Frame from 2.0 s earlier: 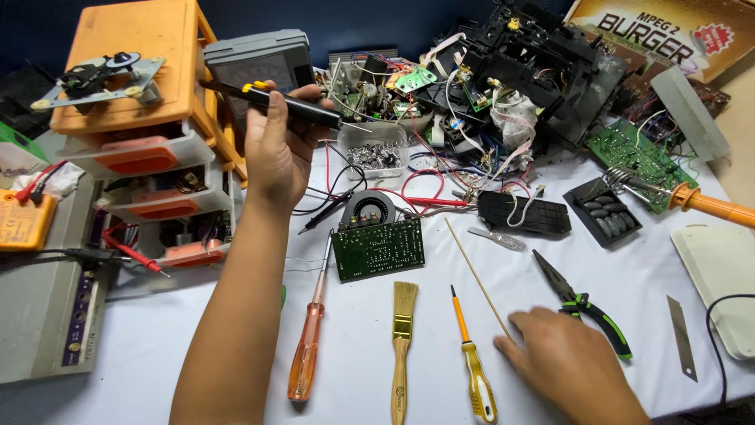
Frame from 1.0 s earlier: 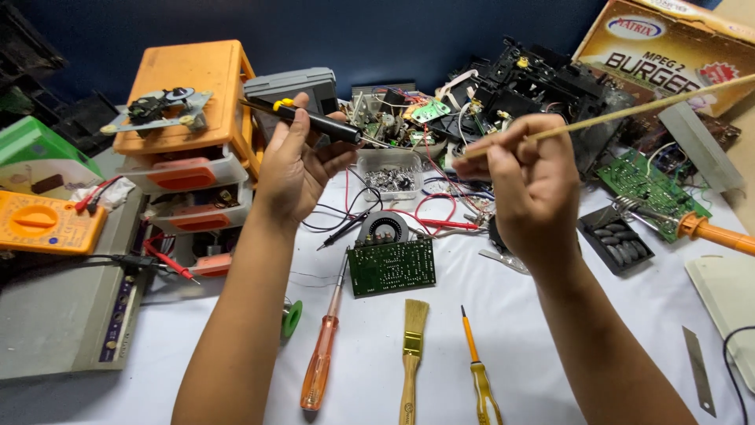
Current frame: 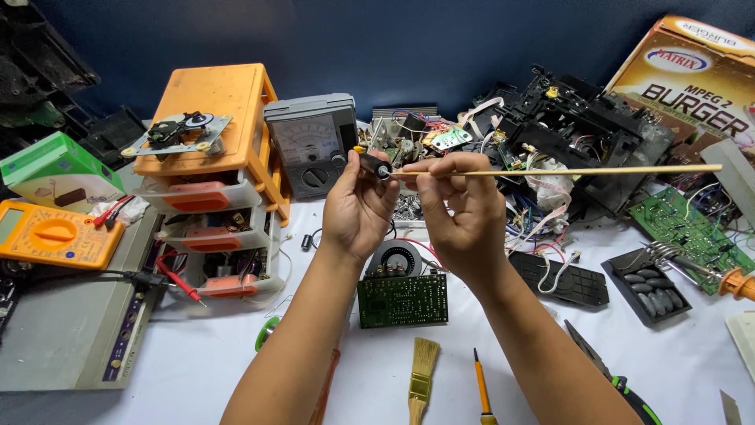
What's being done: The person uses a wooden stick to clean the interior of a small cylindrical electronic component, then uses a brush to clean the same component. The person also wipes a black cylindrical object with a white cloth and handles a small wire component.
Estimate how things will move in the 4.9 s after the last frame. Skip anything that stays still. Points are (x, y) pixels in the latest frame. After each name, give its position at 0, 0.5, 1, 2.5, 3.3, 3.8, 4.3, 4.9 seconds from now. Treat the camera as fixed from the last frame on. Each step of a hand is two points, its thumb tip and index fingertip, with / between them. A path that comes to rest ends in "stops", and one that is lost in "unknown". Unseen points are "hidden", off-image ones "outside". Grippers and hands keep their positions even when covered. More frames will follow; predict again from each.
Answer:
black cylindrical tool with yellow button: (374, 164) (375, 167) (377, 171) (363, 188) (371, 182) (375, 172) (383, 177) (376, 189)
long thin wooden stick: (557, 171) (532, 205) (536, 182) (498, 196) (521, 173) (548, 171) (563, 203) (525, 221)
left hand: (353, 156)/(375, 153) (356, 158)/(382, 151) (360, 159)/(382, 153) (351, 170)/(366, 167) (357, 159)/(331, 155) (371, 150)/(344, 140) (373, 154)/(368, 153) (365, 164)/(365, 163)
right hand: (422, 176)/(433, 173) (411, 186)/(413, 183) (411, 183)/(415, 185) (381, 204)/(384, 206) (402, 193)/(404, 190) (417, 184)/(422, 181) (415, 188)/(418, 188) (393, 200)/(395, 205)

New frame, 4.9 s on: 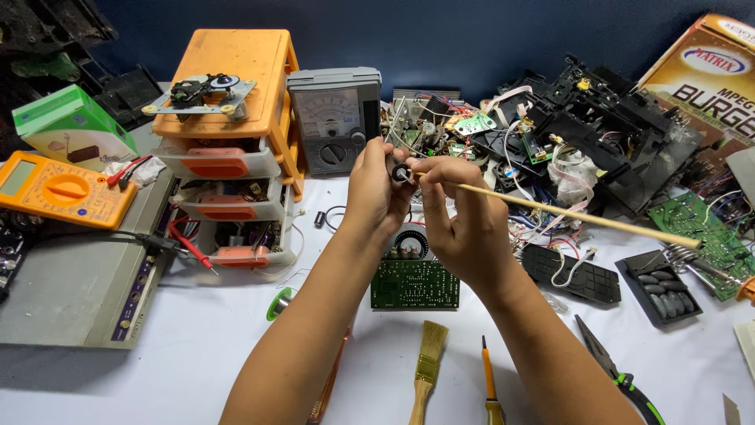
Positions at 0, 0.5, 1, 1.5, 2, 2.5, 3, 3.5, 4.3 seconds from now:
long thin wooden stick: (554, 210) (562, 192) (558, 192) (560, 212) (551, 233) (544, 241) (523, 271) (506, 280) (441, 311)
left hand: (388, 143)/(386, 142) (393, 146)/(390, 146) (393, 146)/(390, 146) (392, 146)/(389, 147) (392, 145)/(387, 146) (389, 145)/(382, 145) (386, 145)/(380, 144) (380, 144)/(373, 141) (377, 147)/(370, 140)
right hand: (425, 176)/(427, 182) (426, 176)/(428, 180) (420, 178)/(424, 184) (423, 182)/(427, 186) (417, 187)/(423, 196) (416, 191)/(423, 200) (411, 196)/(418, 209) (403, 201)/(408, 212) (393, 210)/(394, 217)

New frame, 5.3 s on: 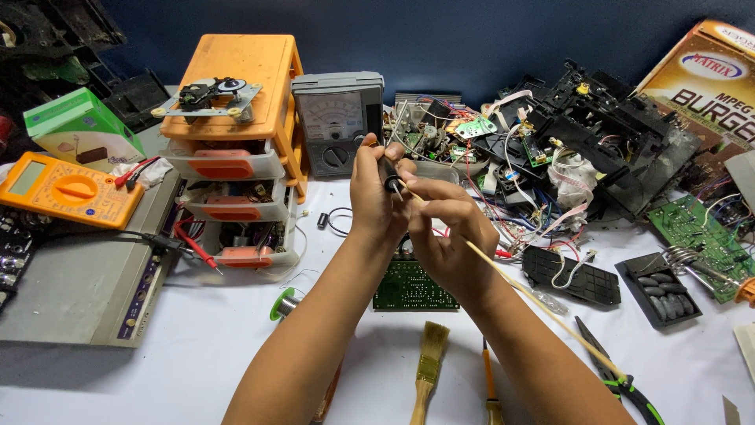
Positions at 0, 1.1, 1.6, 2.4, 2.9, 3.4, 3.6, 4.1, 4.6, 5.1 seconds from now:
long thin wooden stick: (511, 280) (510, 279) (508, 293) (533, 260) (546, 218) (542, 232) (539, 244) (539, 240) (543, 229) (555, 228)
left hand: (380, 147)/(372, 139) (381, 148)/(372, 138) (379, 147)/(369, 138) (382, 148)/(374, 139) (392, 150)/(380, 139) (392, 149)/(380, 140) (392, 150)/(380, 140) (392, 149)/(379, 140) (393, 151)/(381, 138) (398, 151)/(393, 141)
right hand: (412, 199)/(422, 211) (415, 198)/(422, 209) (414, 203)/(421, 219) (419, 198)/(429, 208) (420, 192)/(431, 202) (422, 193)/(431, 203) (419, 193)/(429, 201) (420, 193)/(429, 203) (421, 194)/(431, 203) (424, 195)/(437, 198)

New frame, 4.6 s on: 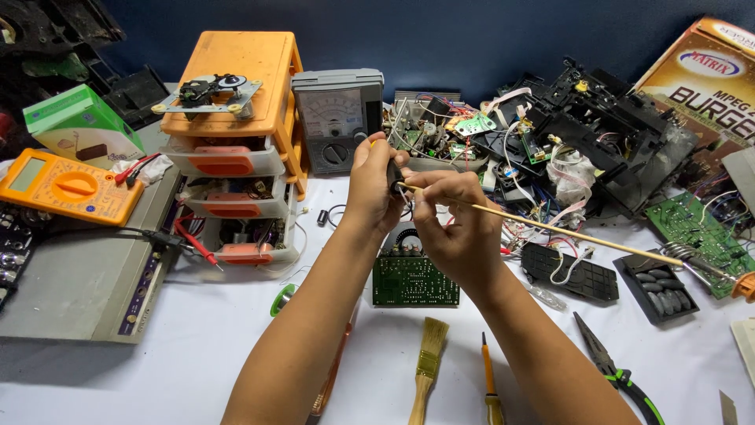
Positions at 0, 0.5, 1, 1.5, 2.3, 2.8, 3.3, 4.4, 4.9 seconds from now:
black cylindrical tool with yellow button: (393, 176) (391, 176) (391, 177) (390, 184) (389, 185) (390, 185) (389, 184) (393, 178) (409, 182)
long thin wooden stick: (541, 224) (553, 223) (555, 230) (554, 230) (552, 220) (552, 226) (552, 227) (559, 222) (475, 248)
left hand: (392, 148)/(381, 135) (397, 148)/(393, 139) (399, 149)/(395, 141) (405, 154)/(403, 146) (409, 155)/(415, 147) (410, 155)/(415, 147) (409, 156)/(414, 147) (405, 150)/(408, 151) (422, 160)/(431, 173)
right hand: (421, 190)/(431, 199) (424, 190)/(437, 194) (426, 194)/(439, 198) (424, 193)/(438, 204) (426, 194)/(443, 199) (421, 196)/(437, 202) (418, 196)/(435, 202) (431, 191)/(446, 194) (423, 190)/(406, 165)

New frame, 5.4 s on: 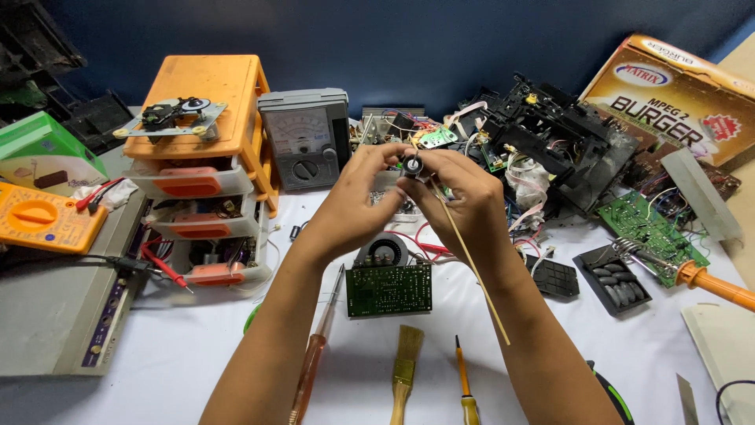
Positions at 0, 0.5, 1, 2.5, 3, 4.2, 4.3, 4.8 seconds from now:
black cylindrical tool with yellow button: (413, 166) (355, 211) (367, 291) (367, 308) (366, 308) (370, 305) stops
long thin wooden stick: (461, 242) (464, 242) (542, 308) (548, 401) (546, 383) (541, 379) stops
left hand: (401, 195)/(412, 146) (367, 221)/(369, 207) (381, 313)/(374, 287) (376, 327)/(380, 315) (373, 323)/(381, 314) (378, 321)/(380, 315) stops
right hand: (403, 176)/(406, 156) (387, 200)/(376, 179) (412, 296)/(419, 289) (402, 333)/(416, 342) (406, 331)/(421, 338) stops

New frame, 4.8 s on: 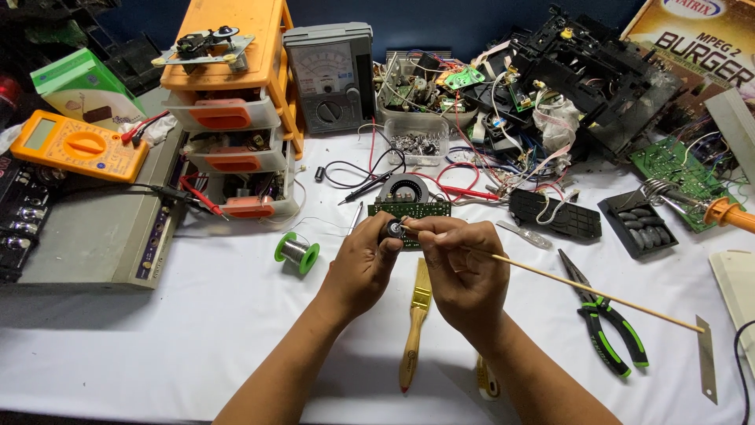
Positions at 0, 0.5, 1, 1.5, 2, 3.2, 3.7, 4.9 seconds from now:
left hand: (399, 235)/(402, 239) (394, 239)/(403, 245) (393, 238)/(405, 245) (398, 239)/(405, 245) (397, 239)/(404, 244) (401, 241)/(407, 237) (409, 240)/(411, 214) (411, 250)/(411, 232)
right hand: (424, 240)/(438, 242) (429, 239)/(445, 240) (429, 241)/(445, 244) (430, 242)/(446, 244) (430, 241)/(446, 244) (430, 247)/(447, 250) (429, 244)/(445, 248) (432, 254)/(446, 254)

